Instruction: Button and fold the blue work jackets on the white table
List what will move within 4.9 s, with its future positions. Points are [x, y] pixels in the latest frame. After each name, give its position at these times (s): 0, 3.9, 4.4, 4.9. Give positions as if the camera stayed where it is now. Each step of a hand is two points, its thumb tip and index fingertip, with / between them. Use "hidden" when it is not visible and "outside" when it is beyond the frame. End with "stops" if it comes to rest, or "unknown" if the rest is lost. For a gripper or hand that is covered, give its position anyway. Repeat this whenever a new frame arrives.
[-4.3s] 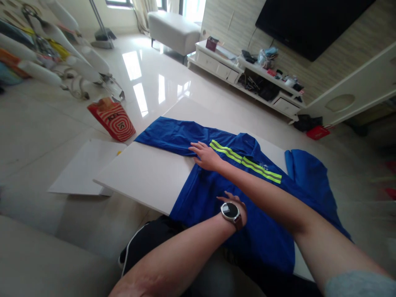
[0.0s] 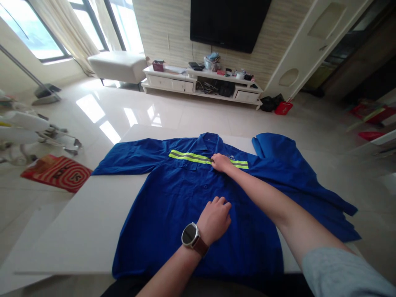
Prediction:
left hand: [229, 216]/[232, 213] [184, 180]/[187, 177] [190, 191]/[186, 176] [182, 180]/[178, 172]
right hand: [212, 162]/[209, 158] [265, 167]/[261, 164] [249, 191]/[244, 187] [190, 182]/[192, 175]

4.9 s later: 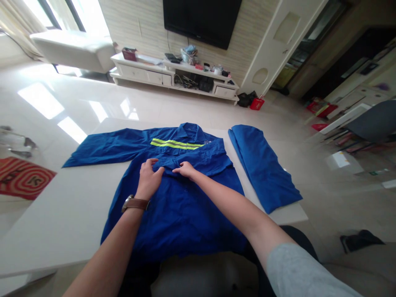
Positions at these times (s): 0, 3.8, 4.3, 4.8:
blue work jacket with reflective stripe: [181, 180] [177, 185] [179, 184] [167, 192]
left hand: [162, 167]/[159, 161] [170, 194]/[169, 187] [171, 195]/[169, 188] [217, 219]/[218, 218]

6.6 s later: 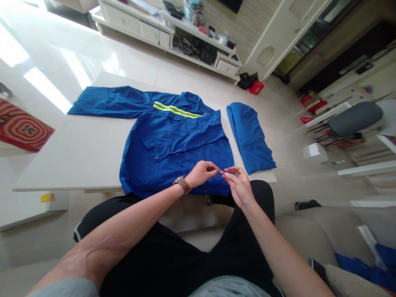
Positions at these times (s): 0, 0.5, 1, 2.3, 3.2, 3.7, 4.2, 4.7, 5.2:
left hand: [220, 172]/[220, 174] [215, 173]/[218, 178] [218, 169]/[219, 171] [214, 165]/[215, 168] [216, 165]/[217, 167] [213, 165]/[215, 167] [215, 166]/[218, 167] [213, 166]/[215, 168] [213, 167]/[215, 169]
right hand: [225, 173]/[231, 170] [225, 174]/[228, 171] [226, 172]/[227, 169] [221, 174]/[222, 168] [225, 170]/[218, 166] [217, 173]/[213, 165] [218, 173]/[215, 165] [218, 172]/[215, 168] [217, 172]/[217, 164]

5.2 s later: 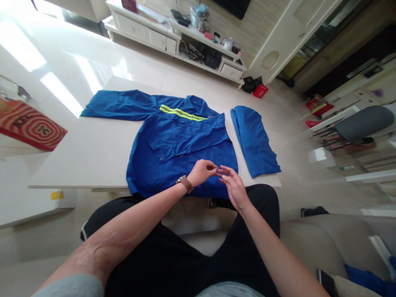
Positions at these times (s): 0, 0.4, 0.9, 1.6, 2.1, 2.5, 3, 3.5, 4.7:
left hand: [217, 170]/[219, 171] [219, 175]/[220, 178] [215, 168]/[218, 171] [218, 171]/[220, 172] [218, 188]/[219, 191] [218, 213]/[221, 217] [225, 201]/[226, 203] [224, 201]/[225, 203] [224, 183]/[226, 186]
right hand: [221, 175]/[221, 167] [221, 175]/[222, 168] [219, 177]/[220, 165] [224, 174]/[224, 166] [225, 183]/[225, 173] [232, 196]/[232, 190] [230, 199]/[230, 194] [228, 198]/[228, 192] [223, 195]/[222, 184]

